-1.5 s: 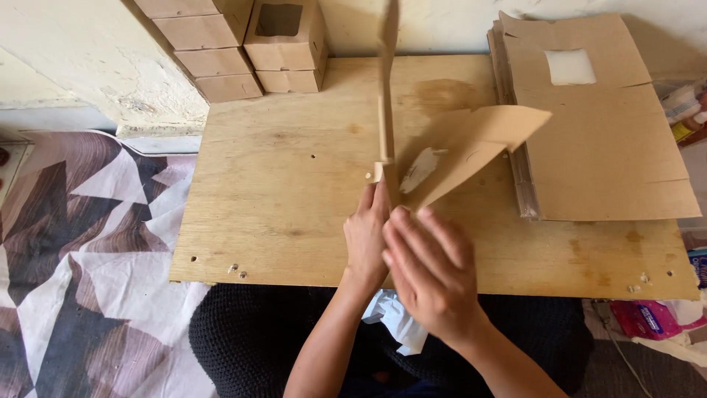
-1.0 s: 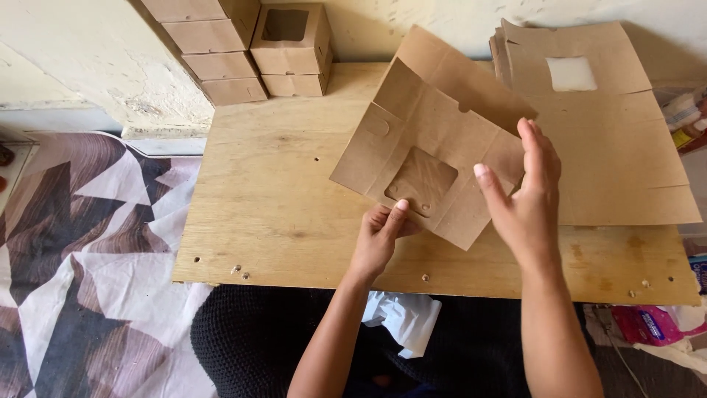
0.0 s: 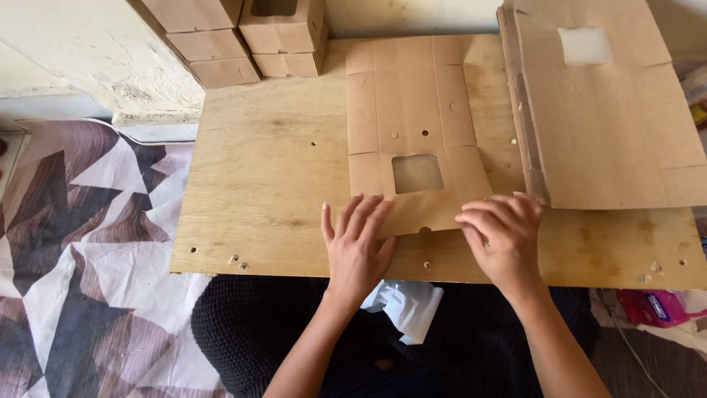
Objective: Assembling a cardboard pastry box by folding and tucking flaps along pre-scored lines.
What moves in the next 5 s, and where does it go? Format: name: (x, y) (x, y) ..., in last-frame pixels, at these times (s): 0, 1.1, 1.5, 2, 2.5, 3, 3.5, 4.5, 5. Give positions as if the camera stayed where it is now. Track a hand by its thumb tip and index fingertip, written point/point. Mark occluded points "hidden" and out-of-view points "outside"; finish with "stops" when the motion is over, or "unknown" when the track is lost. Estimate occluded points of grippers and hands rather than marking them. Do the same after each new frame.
left hand: (390, 228)/(389, 201) (396, 199)/(400, 203) (396, 196)/(390, 188) (407, 215)/(409, 211) (417, 238)/(416, 210) (422, 233)/(413, 215) (411, 237)/(414, 218) (415, 239)/(418, 216) (408, 230)/(414, 220)
right hand: (458, 219)/(460, 218) (446, 211)/(429, 195) (446, 195)/(451, 179) (447, 217)/(432, 208) (423, 230)/(423, 209) (426, 230)/(430, 211) (446, 222)/(432, 210) (432, 238)/(420, 209) (428, 228)/(427, 209)

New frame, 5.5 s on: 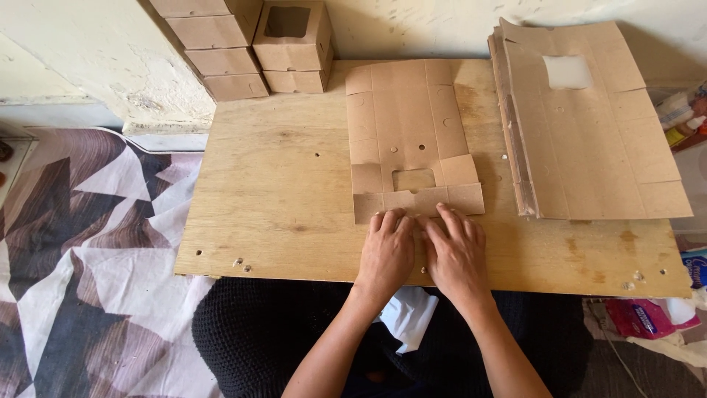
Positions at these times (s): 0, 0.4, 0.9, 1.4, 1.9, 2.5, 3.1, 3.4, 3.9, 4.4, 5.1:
left hand: (411, 236)/(416, 228) (410, 237)/(415, 233) (411, 233)/(414, 230) (406, 233)/(411, 226) (403, 231)/(409, 223) (376, 223)/(383, 207) (363, 238)/(366, 234) (353, 231)/(360, 226) (382, 242)/(365, 206) (387, 249)/(403, 220) (421, 252)/(411, 229)
right hand: (422, 235)/(421, 219) (416, 235)/(419, 218) (422, 235)/(424, 216) (430, 230)/(430, 216) (428, 233)/(425, 216) (457, 223)/(473, 188) (448, 240)/(454, 219) (430, 249)/(435, 228) (404, 259)/(409, 231) (409, 256)/(412, 238) (466, 242)/(465, 224)

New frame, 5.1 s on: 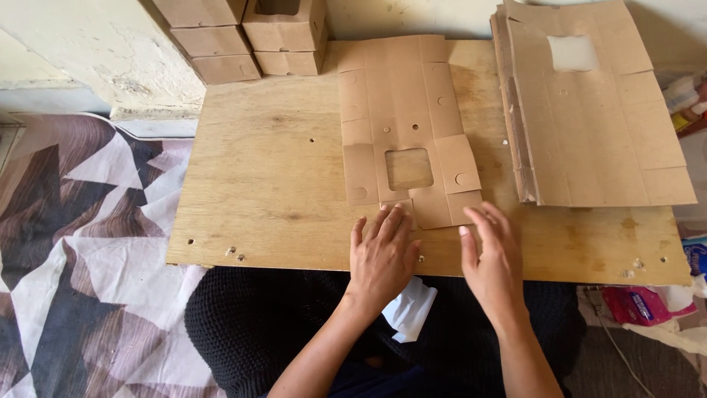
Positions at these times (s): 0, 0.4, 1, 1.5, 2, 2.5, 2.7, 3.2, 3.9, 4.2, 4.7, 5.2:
left hand: (418, 240)/(408, 216) (410, 222)/(404, 220) (407, 225)/(412, 198) (410, 227)/(418, 210) (412, 229)/(419, 210) (415, 222)/(418, 216) (414, 217)/(417, 214) (417, 213)/(421, 206) (415, 216)/(422, 203) (415, 216)/(422, 206) (393, 218)/(409, 195) (381, 224)/(390, 211)
right hand: (464, 229)/(464, 210) (476, 220)/(480, 200) (434, 226)/(430, 205) (437, 233)/(429, 209) (432, 230)/(428, 214) (454, 221)/(430, 203) (446, 217)/(431, 203) (448, 218)/(431, 205) (454, 223)/(440, 212) (454, 230)/(440, 216) (426, 233)/(419, 218) (427, 237)/(408, 216)

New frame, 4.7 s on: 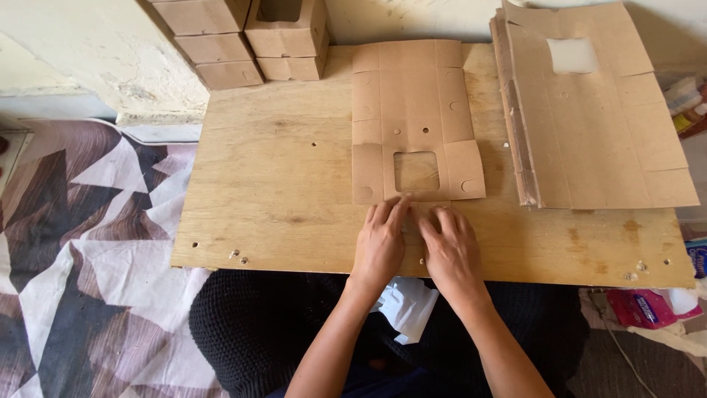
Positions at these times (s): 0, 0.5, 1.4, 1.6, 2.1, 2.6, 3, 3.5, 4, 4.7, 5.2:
left hand: (394, 222)/(409, 199) (381, 228)/(390, 215) (351, 182)/(346, 163) (356, 180)/(353, 157) (392, 182)/(395, 156) (400, 184)/(406, 159) (402, 177)/(406, 167) (399, 184)/(402, 154) (398, 169)/(402, 163) (387, 179)/(396, 169) (395, 200)/(397, 165)
right hand: (426, 236)/(419, 221) (428, 240)/(409, 219) (406, 209)/(391, 185) (407, 209)/(391, 183) (404, 208)/(397, 192) (422, 204)/(418, 191) (422, 214)/(409, 203) (419, 218)/(408, 208) (420, 219)/(410, 212) (418, 216)/(407, 206) (419, 218)/(405, 205)

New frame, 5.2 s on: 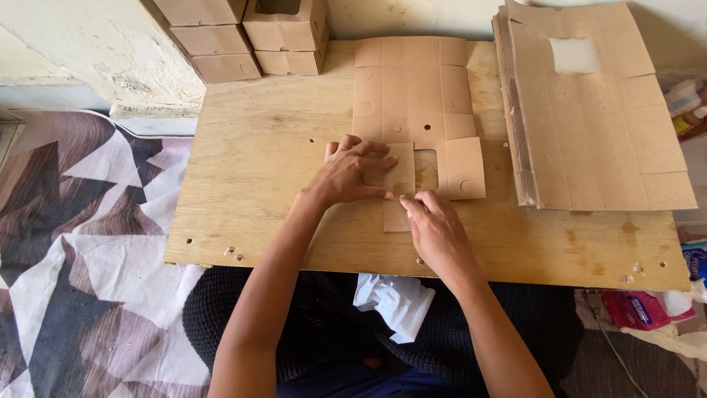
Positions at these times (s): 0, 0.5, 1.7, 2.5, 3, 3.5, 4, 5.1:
left hand: (391, 199)/(394, 164) (396, 173)/(391, 163) (409, 173)/(403, 156) (409, 174)/(402, 155) (408, 174)/(401, 156) (407, 175)/(402, 156) (408, 174)/(402, 156) (415, 186)/(402, 162)
right hand: (415, 217)/(402, 204) (416, 215)/(403, 207) (454, 168)/(475, 159) (446, 162)/(469, 153) (446, 167)/(466, 154) (442, 175)/(443, 151) (440, 185)/(451, 149) (419, 188)/(431, 161)

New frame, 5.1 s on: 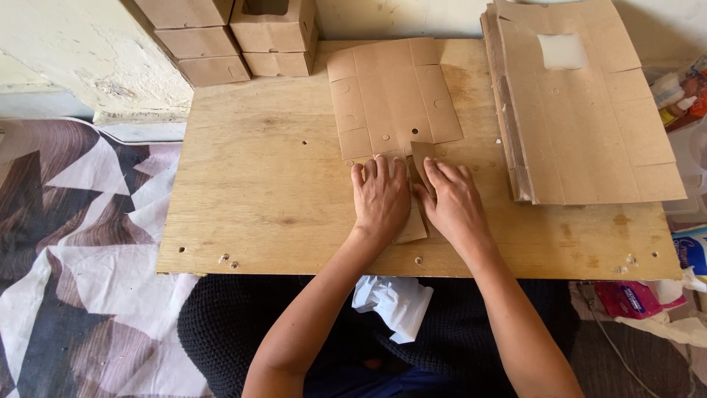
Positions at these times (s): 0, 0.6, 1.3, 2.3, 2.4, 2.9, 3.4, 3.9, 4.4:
left hand: (410, 186)/(396, 163) (399, 184)/(409, 159) (405, 184)/(408, 158) (430, 191)/(409, 159) (429, 190)/(408, 158) (428, 189)/(408, 158) (429, 191)/(412, 160) (431, 196)/(414, 162) (433, 195)/(414, 162)
right hand: (414, 188)/(424, 161) (429, 188)/(423, 167) (449, 196)/(427, 168) (436, 180)/(427, 162) (437, 180)/(427, 163) (432, 171)/(426, 157) (442, 195)/(439, 188) (440, 211)/(440, 200) (444, 193)/(443, 189)

